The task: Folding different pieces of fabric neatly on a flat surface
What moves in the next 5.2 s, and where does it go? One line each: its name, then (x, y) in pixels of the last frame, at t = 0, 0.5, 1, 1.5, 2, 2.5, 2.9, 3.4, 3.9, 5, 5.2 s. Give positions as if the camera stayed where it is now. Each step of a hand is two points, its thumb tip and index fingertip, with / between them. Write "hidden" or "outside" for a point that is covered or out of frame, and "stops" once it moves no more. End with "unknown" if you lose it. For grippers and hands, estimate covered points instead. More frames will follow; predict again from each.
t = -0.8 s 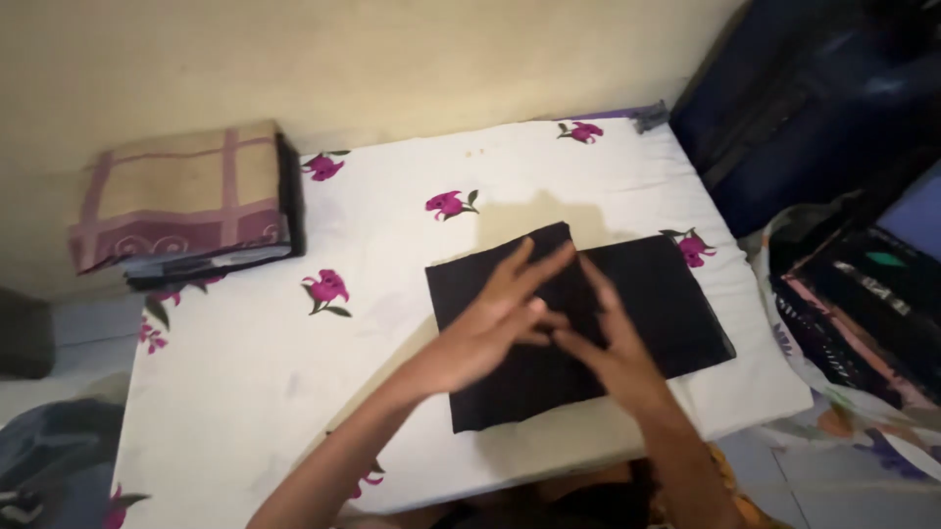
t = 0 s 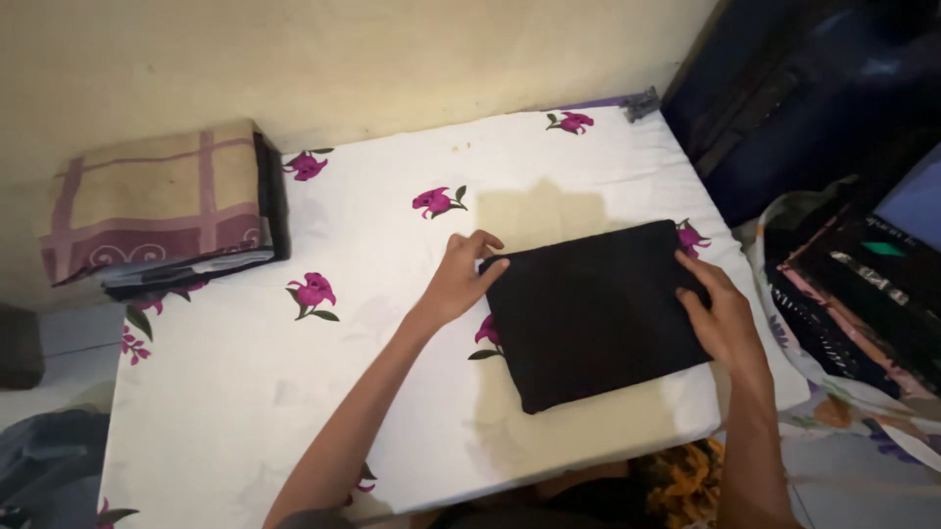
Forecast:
black folded cloth: (595, 316) (595, 313) (595, 313) (603, 318) (604, 328) (385, 328) (95, 250) (105, 171) (94, 183) (117, 178) (118, 181)
left hand: (506, 267)/(500, 251) (551, 327)/(550, 276) (522, 292)/(498, 250) (492, 265)/(487, 264) (460, 238)/(484, 258) (311, 257)/(382, 264) (78, 264)/outside (128, 210)/(43, 205) (99, 223)/(13, 210) (248, 229)/(202, 231) (234, 221)/(217, 242)
right hand: (683, 290)/(676, 248) (632, 279)/(642, 238) (648, 288)/(681, 248) (483, 347)/(504, 291) (508, 325)/(510, 279) (373, 368)/(325, 372) (140, 164)/(114, 167) (229, 160)/(194, 147) (205, 190)/(186, 155) (234, 119)/(233, 101) (251, 121)/(258, 121)

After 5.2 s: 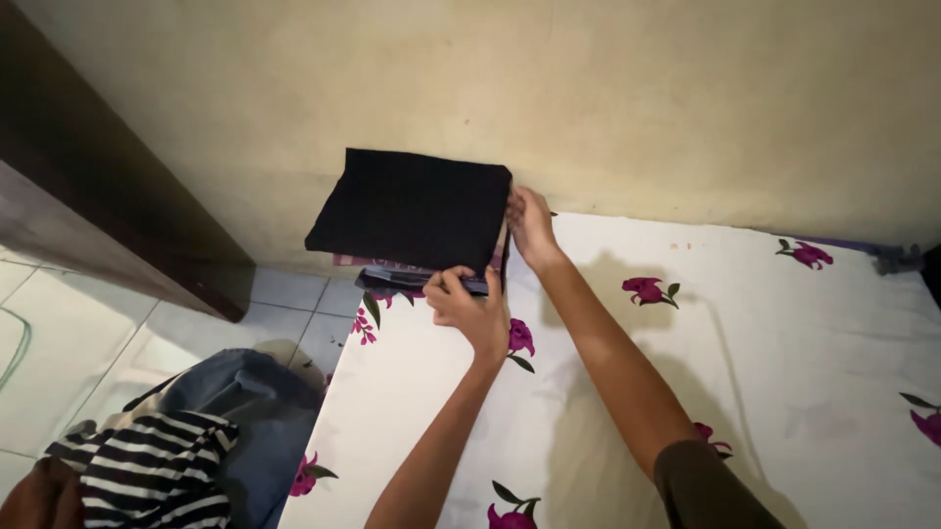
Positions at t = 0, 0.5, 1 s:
left hand: (488, 267)/(467, 279) (491, 273)/(481, 282) (491, 281)/(484, 290)
right hand: (512, 185)/(514, 185) (497, 208)/(519, 196) (499, 208)/(518, 202)

